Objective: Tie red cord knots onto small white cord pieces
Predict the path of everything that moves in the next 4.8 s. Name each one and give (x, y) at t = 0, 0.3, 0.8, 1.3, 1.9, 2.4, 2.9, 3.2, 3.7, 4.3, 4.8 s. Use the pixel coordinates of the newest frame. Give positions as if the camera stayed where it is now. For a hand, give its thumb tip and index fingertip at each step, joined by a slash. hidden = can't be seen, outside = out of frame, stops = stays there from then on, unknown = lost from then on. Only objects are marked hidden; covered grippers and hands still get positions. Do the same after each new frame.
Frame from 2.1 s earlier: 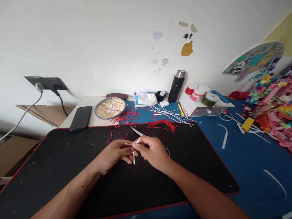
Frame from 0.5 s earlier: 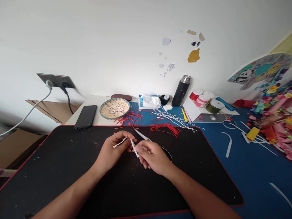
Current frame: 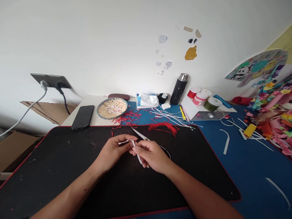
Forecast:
left hand: (137, 142)/(137, 141) (138, 142)/(137, 141) (135, 141)/(134, 137) (131, 137)/(132, 136) stops

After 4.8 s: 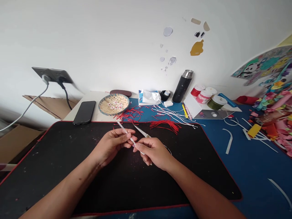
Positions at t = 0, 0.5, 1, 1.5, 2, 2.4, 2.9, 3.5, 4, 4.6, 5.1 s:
white cord piece: (131, 139) (129, 139) (130, 138) (133, 137) (131, 135) (128, 138) (132, 133) (132, 134) (129, 134) (136, 145) (136, 143)
left hand: (133, 135)/(134, 132) (131, 137)/(133, 134) (133, 135)/(134, 132) (134, 134)/(137, 132) (132, 131)/(134, 130) (125, 125)/(125, 125) (131, 132)/(135, 129) (134, 135)/(137, 135) (132, 134)/(135, 135) (139, 145)/(139, 150) (139, 143)/(140, 146)
right hand: (134, 144)/(134, 152) (135, 143)/(132, 154) (133, 146)/(132, 153) (136, 143)/(134, 152) (135, 144)/(134, 154) (132, 147)/(133, 157) (135, 141)/(135, 151) (134, 143)/(133, 153) (135, 142)/(131, 151) (138, 140)/(138, 142) (138, 140)/(139, 142)

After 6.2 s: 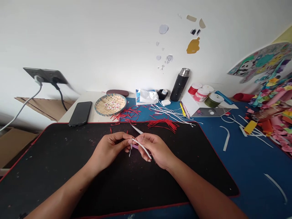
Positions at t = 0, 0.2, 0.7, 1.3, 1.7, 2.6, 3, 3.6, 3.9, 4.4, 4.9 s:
white cord piece: (135, 141) (135, 142) (135, 144) (136, 145) (135, 148) (134, 152) (134, 152) (133, 145) (133, 145) (129, 144) (131, 148)
left hand: (136, 140)/(136, 142) (134, 141)/(135, 144) (134, 143)/(137, 146) (136, 142)/(137, 144) (137, 143)/(138, 145) (137, 144)/(139, 145) (138, 144)/(140, 144) (131, 136)/(131, 135) (132, 137)/(132, 136) (130, 134)/(130, 133) (131, 136)/(131, 135)
right hand: (137, 136)/(135, 145) (136, 139)/(135, 145) (135, 140)/(136, 144) (135, 139)/(137, 147) (134, 140)/(137, 147) (134, 141)/(138, 149) (134, 140)/(138, 148) (134, 139)/(135, 148) (129, 148)/(131, 151) (130, 149)/(131, 157) (130, 144)/(127, 155)

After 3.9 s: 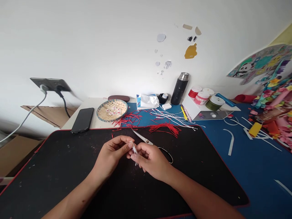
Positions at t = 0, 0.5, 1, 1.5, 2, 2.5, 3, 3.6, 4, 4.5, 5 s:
white cord piece: (135, 151) (131, 151) (133, 155) (130, 145) (128, 141) (126, 142) (124, 140) (122, 146) (123, 153) (122, 150) (125, 146)
left hand: (134, 143)/(134, 142) (131, 140)/(131, 139) (132, 142)/(132, 141) (126, 137)/(129, 134) (125, 134)/(127, 132) (124, 133)/(127, 133) (123, 132)/(124, 131) (125, 135)/(128, 130) (129, 141)/(132, 138) (129, 139)/(133, 141) (134, 145)/(135, 151)
right hand: (130, 155)/(133, 158) (132, 156)/(133, 163) (131, 150)/(129, 162) (126, 142)/(128, 152) (125, 138)/(125, 148) (125, 141)/(125, 151) (124, 142)/(128, 153) (128, 135)/(130, 143) (127, 137)/(124, 139) (129, 136)/(128, 140) (128, 136)/(129, 140)

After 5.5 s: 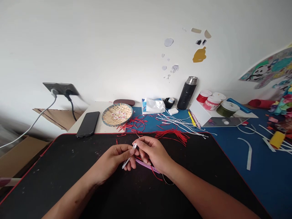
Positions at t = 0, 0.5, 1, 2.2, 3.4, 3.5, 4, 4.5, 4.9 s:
white cord piece: (130, 156) (129, 157) (132, 154) (133, 155) (135, 150) (136, 149) (139, 147) (140, 146) (144, 143)
left hand: (139, 150)/(137, 162) (136, 149)/(138, 158) (135, 151)/(137, 158) (139, 148)/(140, 159) (140, 151)/(140, 160) (141, 152)/(141, 159) (141, 151)/(145, 153) (142, 151)/(145, 151) (137, 148)/(141, 149)
right hand: (136, 140)/(134, 145) (136, 142)/(131, 146) (137, 143)/(134, 150) (138, 140)/(136, 145) (138, 139)/(137, 145) (138, 138)/(138, 144) (141, 135)/(142, 142) (144, 134)/(144, 141) (149, 130)/(149, 138)

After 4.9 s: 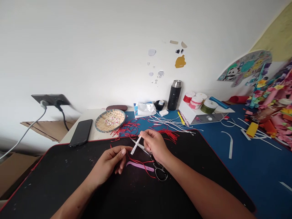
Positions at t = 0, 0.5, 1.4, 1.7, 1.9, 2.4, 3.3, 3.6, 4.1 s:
white cord piece: (136, 145) (130, 153) (131, 152) (131, 152) (132, 151) (131, 156) (129, 159) (129, 154) (129, 154)
left hand: (129, 149)/(134, 151) (136, 155)/(138, 160) (135, 154)/(138, 158) (138, 157)/(138, 158) (137, 158)/(138, 158) (138, 155)/(136, 162) (138, 155)/(136, 163) (136, 155)/(135, 161) (137, 156)/(134, 163)
right hand: (139, 132)/(140, 139) (131, 142)/(133, 146) (131, 142)/(133, 147) (131, 141)/(133, 146) (132, 140)/(134, 145) (130, 144)/(133, 149) (129, 145)/(129, 150) stops

